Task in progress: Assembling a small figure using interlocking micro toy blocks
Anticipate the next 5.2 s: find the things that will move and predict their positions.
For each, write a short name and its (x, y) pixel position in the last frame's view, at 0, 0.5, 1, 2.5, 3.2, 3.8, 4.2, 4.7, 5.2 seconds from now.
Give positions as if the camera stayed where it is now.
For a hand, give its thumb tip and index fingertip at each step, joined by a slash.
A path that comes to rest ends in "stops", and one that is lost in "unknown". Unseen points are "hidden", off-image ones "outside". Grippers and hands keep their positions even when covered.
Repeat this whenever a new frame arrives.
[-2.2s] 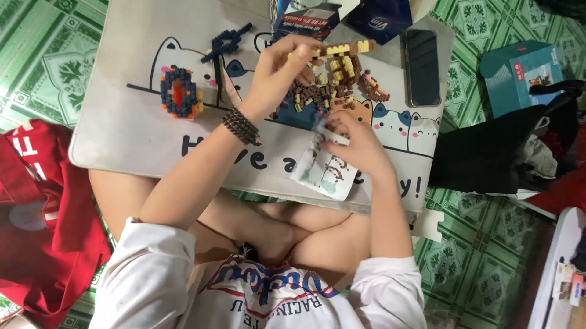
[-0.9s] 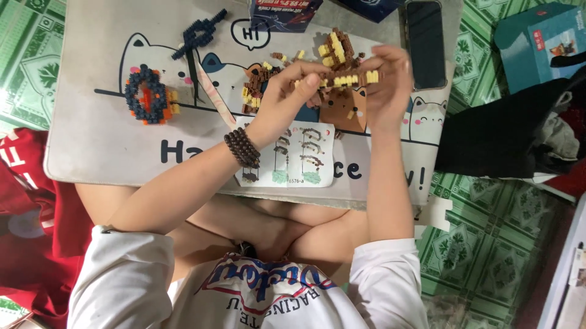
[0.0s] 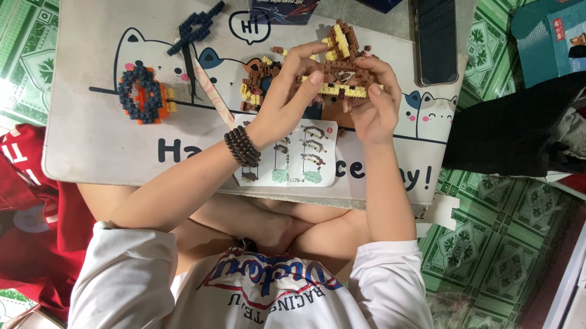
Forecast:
long brown and yellow block frame: (337, 82) (335, 83) (340, 84) (347, 73) (346, 76) (346, 75) (345, 74) (345, 73) (319, 43)
left hand: (317, 75)/(324, 49) (309, 65)/(328, 59) (295, 60)/(333, 56) (332, 87)/(338, 61) (332, 91)/(335, 61) (332, 90)/(334, 61) (333, 90)/(334, 49) (329, 91)/(336, 52) (313, 61)/(323, 34)
right hand: (372, 87)/(359, 64) (370, 91)/(353, 65) (389, 92)/(357, 66) (353, 80)/(364, 49) (353, 83)/(361, 55) (353, 82)/(361, 54) (349, 87)/(366, 45) (348, 86)/(360, 52) (370, 69)/(370, 54)

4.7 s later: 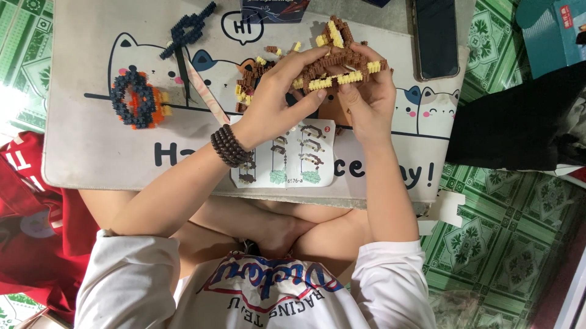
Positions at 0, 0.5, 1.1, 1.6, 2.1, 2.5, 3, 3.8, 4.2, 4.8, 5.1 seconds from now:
white instruction sheet: (285, 153) (285, 153) (285, 153) (285, 153) (285, 153) (285, 153) (297, 158) (260, 146) stops
long brown and yellow block frame: (340, 70) (312, 41) (248, 21) (237, 28) (228, 35) (215, 29) stops
small brown block piece with pink and red trim: hidden hidden (370, 60) (370, 60) (370, 60) (370, 60) (370, 60) (374, 60) (376, 65) (393, 50) (400, 50)
left hand: (323, 90)/(328, 50) (305, 60)/(314, 32) (221, 19)/outside unknown
right hand: (343, 84)/(354, 49) (366, 66)/(365, 51) (389, 63)/(393, 49) (382, 64)/(374, 55) (386, 69)/(374, 56) (389, 63)/(380, 57) (403, 61)/(395, 54) (390, 66)/(380, 63) (404, 71)/(396, 59) (401, 62)/(402, 43) (414, 63)/(412, 41)

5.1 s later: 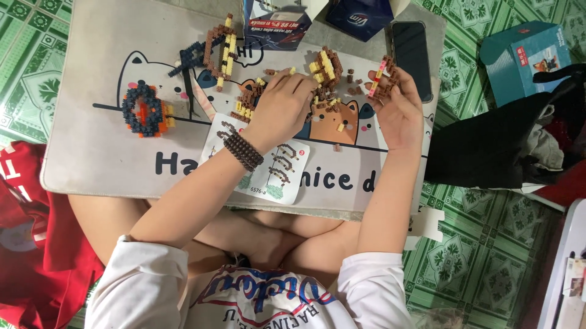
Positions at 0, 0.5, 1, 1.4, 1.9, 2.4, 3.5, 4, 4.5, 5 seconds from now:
small brown block piece with pink and red trim: (382, 78) (362, 82) stops
left hand: (306, 95)/(316, 86) (270, 86)/(298, 80) (294, 96)/(308, 94) (288, 85)/(306, 85) (317, 98)/(325, 86) (314, 84)/(323, 77) (303, 71)/(314, 63) (264, 45)/(272, 46) (221, 28)/(231, 40) (233, 28)/(235, 34)
right hand: (394, 89)/(392, 71) (364, 90)/(366, 78) (372, 89)/(368, 80) (331, 98)/(329, 94) (333, 98)/(332, 96) (326, 104)/(326, 100) (337, 98)/(334, 91) (326, 112)/(321, 109) (273, 144)/(270, 132) (259, 140)/(256, 111)

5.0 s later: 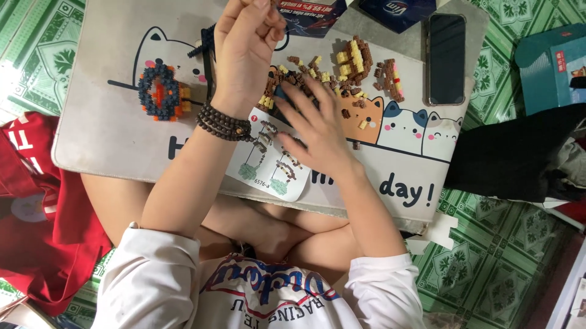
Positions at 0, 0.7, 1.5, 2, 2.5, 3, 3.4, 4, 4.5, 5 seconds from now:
long brown and yellow block frame: (244, 33) (244, 33) (244, 33) (254, 15) (252, 18) (275, 47) (295, 86) (301, 106) (295, 105) (297, 100)
rounded brown and yellow block assembly: (354, 59) (354, 59) (354, 59) (356, 58) (365, 69) (349, 93) (332, 111) (321, 122) stops
left hand: (262, 8)/(264, 14) (348, 100)/(350, 99) (333, 64)/(334, 67) outside outside (246, 1)/outside (307, 40)/(308, 52) (327, 69)/(314, 84) stops
right hand: (276, 131)/(276, 100) (306, 127)/(305, 111) (335, 99)/(328, 97) (348, 73)/(368, 52) (366, 80)/(376, 61) (358, 97)/(362, 75) (342, 111)/(343, 90) (329, 123)/(331, 104) stops

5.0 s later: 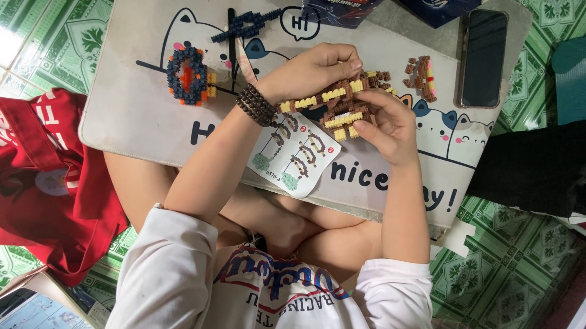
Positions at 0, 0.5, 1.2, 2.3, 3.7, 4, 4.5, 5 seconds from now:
long brown and yellow block frame: (325, 93) (325, 94) (331, 97) (335, 94) (328, 89) (328, 87) (328, 86) (333, 80)
rounded brown and yellow block assembly: (347, 122) (346, 120) (348, 116) (354, 114) (339, 137) (338, 139) (338, 139) (358, 124)
left hand: (362, 63)/(349, 81) (362, 61)/(348, 78) (362, 56)/(347, 70) (361, 53)/(351, 67) (367, 55)/(365, 74) (370, 60)/(368, 77) (369, 62)/(369, 76) (355, 31)/(360, 44)
right hand: (356, 123)/(360, 97) (356, 121)/(361, 95) (357, 114)/(365, 88) (362, 113)/(370, 86) (349, 133)/(349, 93) (346, 133)/(351, 89) (344, 133)/(351, 86) (367, 119)/(366, 88)

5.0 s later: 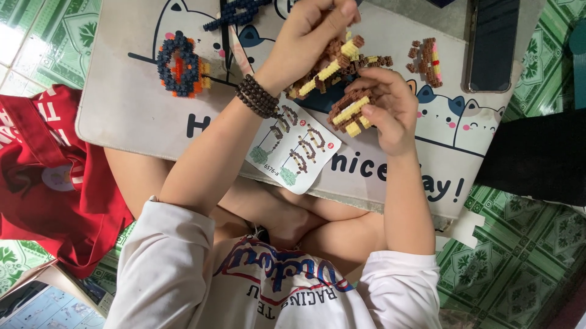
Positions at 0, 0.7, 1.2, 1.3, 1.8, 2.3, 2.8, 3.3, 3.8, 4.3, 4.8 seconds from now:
long brown and yellow block frame: (328, 67) (318, 44) (318, 32) (305, 23) (264, 11) (263, 7) (262, 2) stops
rounded brown and yellow block assembly: (353, 112) (367, 93) (367, 93) (368, 93) (379, 80) (428, 50) (409, 45) (393, 33) stops
left hand: (347, 12)/(355, 26) outside/(306, 11) outside/(295, 20) outside/(283, 4) outside/(243, 6) outside (352, 23)/(357, 23) (365, 76)/(362, 77) (338, 72)/(351, 83) (356, 83)/(350, 80) (365, 51)/(361, 53)
right hand: (364, 107)/(363, 74) (383, 91)/(381, 70) (382, 90)/(380, 71) (383, 91)/(382, 70) (394, 80)/(398, 60) (430, 65)/(450, 56) (416, 54)/(426, 40) (398, 62)/(395, 62) (387, 67)/(378, 60) (379, 73)/(375, 76) (388, 67)/(380, 62)

